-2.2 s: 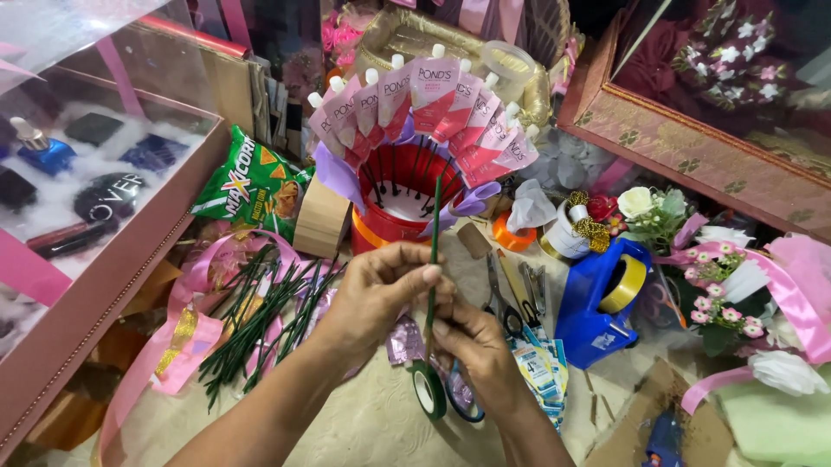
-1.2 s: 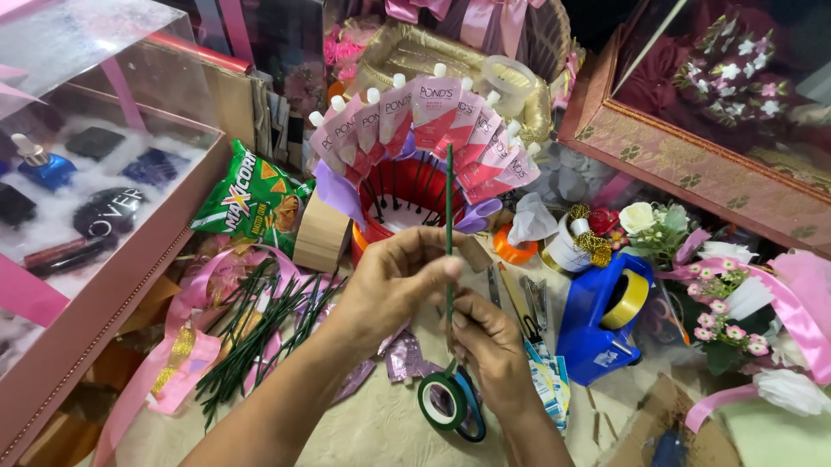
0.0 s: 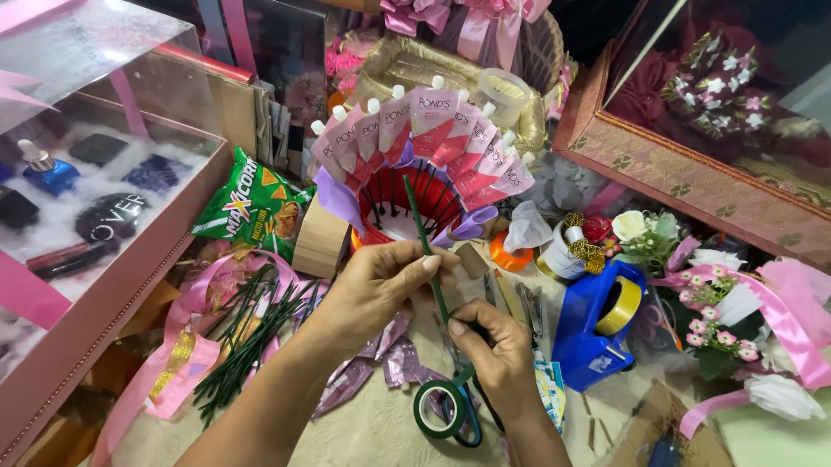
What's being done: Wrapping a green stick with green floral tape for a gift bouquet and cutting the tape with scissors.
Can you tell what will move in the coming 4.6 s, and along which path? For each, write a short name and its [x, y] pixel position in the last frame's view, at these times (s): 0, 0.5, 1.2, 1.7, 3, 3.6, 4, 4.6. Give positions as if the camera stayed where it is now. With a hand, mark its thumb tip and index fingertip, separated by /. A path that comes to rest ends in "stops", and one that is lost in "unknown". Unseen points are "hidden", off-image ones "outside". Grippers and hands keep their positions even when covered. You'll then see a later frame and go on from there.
green tape-wrapped stick: [430, 266] [429, 272] [428, 265] [409, 260] [431, 281] [437, 279] [432, 323] [417, 330]
left hand: [438, 260]/[460, 264] [448, 279]/[413, 301] [429, 258]/[450, 255] [434, 272]/[398, 278] [432, 271]/[445, 261] [439, 264]/[435, 262] [443, 332]/[434, 333] [427, 347]/[423, 331]
right hand: [454, 324]/[453, 340] [464, 320]/[455, 329] [449, 329]/[444, 339] [454, 321]/[437, 311] [442, 320]/[435, 324] [449, 321]/[437, 334] [439, 364]/[434, 377] [428, 373]/[418, 392]

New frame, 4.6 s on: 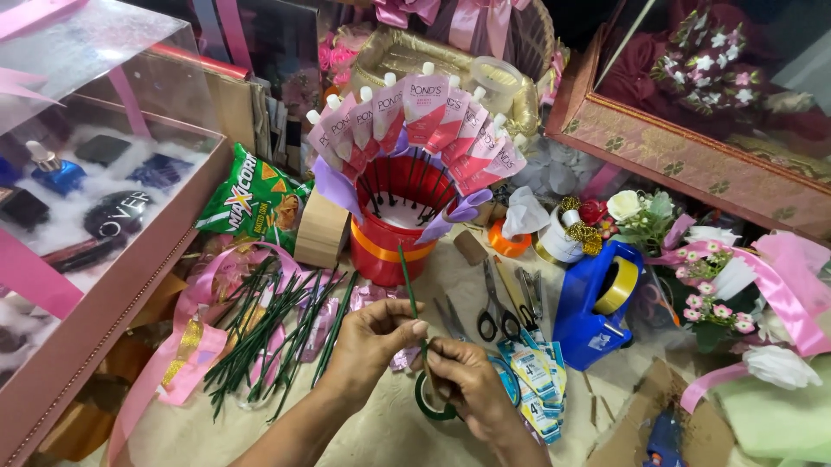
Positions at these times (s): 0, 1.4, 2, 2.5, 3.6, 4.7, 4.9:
green tape-wrapped stick: [414, 311] [423, 311] [461, 297] [463, 294] [431, 305] [431, 295] [434, 290]
left hand: [425, 326]/[420, 312] [429, 339]/[421, 325] [309, 238]/[261, 188] [302, 123]/[307, 121] [451, 327]/[443, 325] [447, 328]/[434, 328] [443, 322]/[447, 330]
right hand: [427, 352]/[417, 371] [429, 360]/[414, 373] [457, 336]/[447, 353] [454, 333]/[446, 350] [439, 349]/[430, 366] [437, 356]/[429, 369] [437, 355]/[428, 379]

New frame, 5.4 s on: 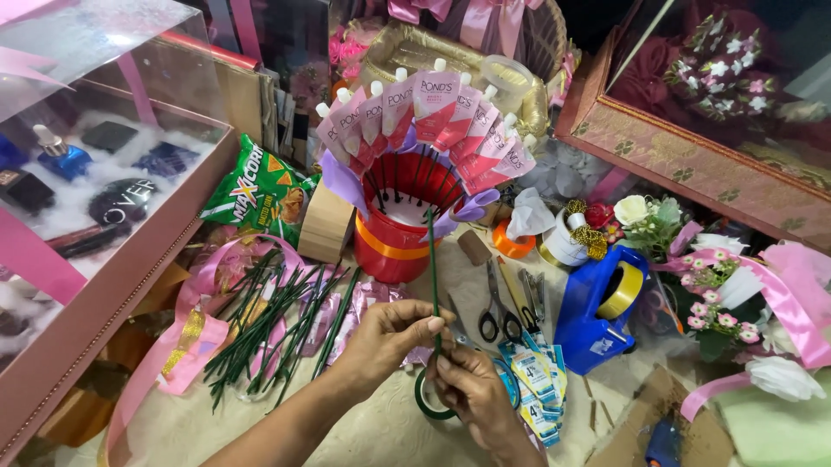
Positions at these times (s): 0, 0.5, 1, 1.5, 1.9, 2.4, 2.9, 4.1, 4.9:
green tape-wrapped stick: [434, 285] [434, 288] [424, 280] [421, 278] [409, 282] [389, 296] [378, 289] [366, 298] [358, 307]
blue-handled scissors: [473, 346] [473, 346] [473, 346] [473, 346] [473, 346] [473, 346] [459, 339] [437, 391] [437, 386]
left hand: [444, 324]/[452, 320] [444, 325]/[447, 319] [451, 330]/[435, 337] [446, 325]/[443, 330] [441, 332]/[445, 334] [422, 338]/[427, 342] [417, 325]/[422, 325] [417, 323]/[419, 322] [412, 325]/[413, 326]
right hand: [437, 356]/[432, 377] [437, 356]/[432, 378] [440, 350]/[438, 376] [447, 347]/[442, 378] [448, 347]/[446, 381] [436, 349]/[426, 370] [474, 398]/[481, 347] [463, 426]/[429, 445] [445, 415]/[431, 442]

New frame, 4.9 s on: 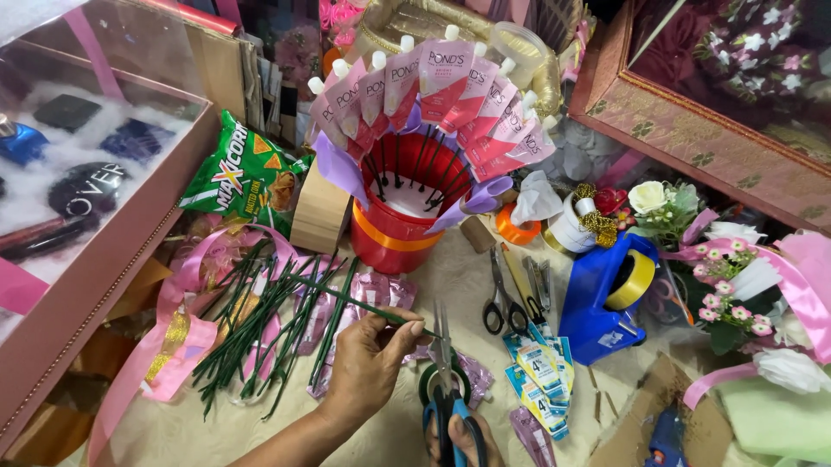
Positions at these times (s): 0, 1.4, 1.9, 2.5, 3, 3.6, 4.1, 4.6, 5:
green tape-wrapped stick: [361, 305] [306, 271] [316, 303] hidden hidden hidden hidden hidden hidden
green floral tape roll: [444, 387] [444, 387] [444, 387] [444, 387] [444, 387] [430, 395] [436, 393] [443, 400] [448, 401]
blue-handled scissors: [448, 389] [492, 343] [502, 315] [492, 317] stops
bundle of green wrapped sticks: hidden hidden hidden [323, 349] [323, 349] [327, 308] [332, 308] [316, 382] [384, 389]
left hand: [419, 323]/[421, 323] [367, 287]/[375, 289] [335, 360]/[339, 352] [335, 333]/[321, 323] [300, 301]/[291, 307] [331, 309]/[318, 310] [318, 315]/[315, 318] [314, 330]/[301, 349] [377, 350]/[362, 364]
right hand: [452, 410]/[436, 435] [486, 374]/[486, 370] [489, 341]/[504, 326] [475, 334]/[493, 316] [452, 339]/[466, 312] [415, 360]/[414, 337] [422, 377]/[429, 348] [429, 366]/[427, 347] [408, 370]/[393, 347]

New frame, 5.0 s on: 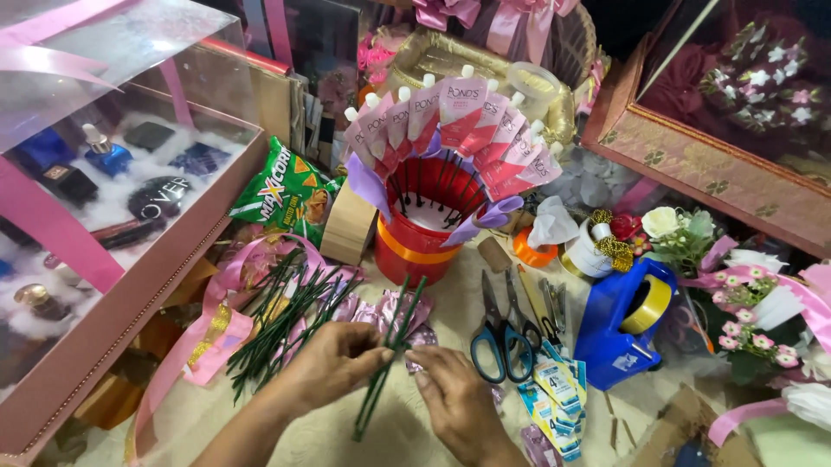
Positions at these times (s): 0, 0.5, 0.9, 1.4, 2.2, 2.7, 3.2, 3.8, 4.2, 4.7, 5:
bundle of green wrapped sticks: [388, 353] [432, 362] [426, 361] [429, 363] [434, 354] [422, 339] [416, 351] [416, 371] [413, 381] [430, 370] [445, 356]
small bunch of green sticks: hidden hidden [317, 330] [309, 301] [366, 317] [386, 331] [402, 344] hidden hidden hidden hidden
left hand: [392, 354]/[377, 365] [436, 381]/[432, 357] [421, 370]/[424, 343] [305, 316]/[304, 329] [368, 333]/[381, 327] [389, 337]/[399, 331] [419, 359]/[434, 329] [419, 363]/[451, 348] [439, 412]/[451, 393] [450, 395]/[462, 375] [381, 364]/[384, 349]
right hand: [420, 375]/[407, 353] [431, 395]/[417, 380] [415, 389]/[406, 389] [421, 385]/[412, 393] [422, 381]/[411, 394] [408, 357]/[399, 359] [415, 371]/[403, 360] [415, 378]/[410, 366] [405, 390]/[406, 365] [402, 401]/[404, 411] [423, 374]/[413, 380]

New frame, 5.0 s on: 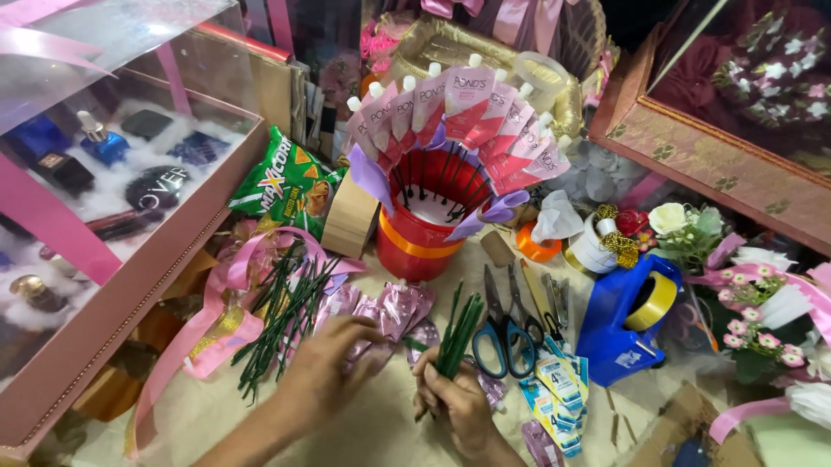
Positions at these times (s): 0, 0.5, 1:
bundle of green wrapped sticks: [451, 353] [435, 355] [433, 359]
pile of thin green sticks: [282, 318] [275, 294] [262, 317]
left hand: [384, 358]/[387, 343] [304, 348]/[302, 326] [425, 329]/[422, 344]

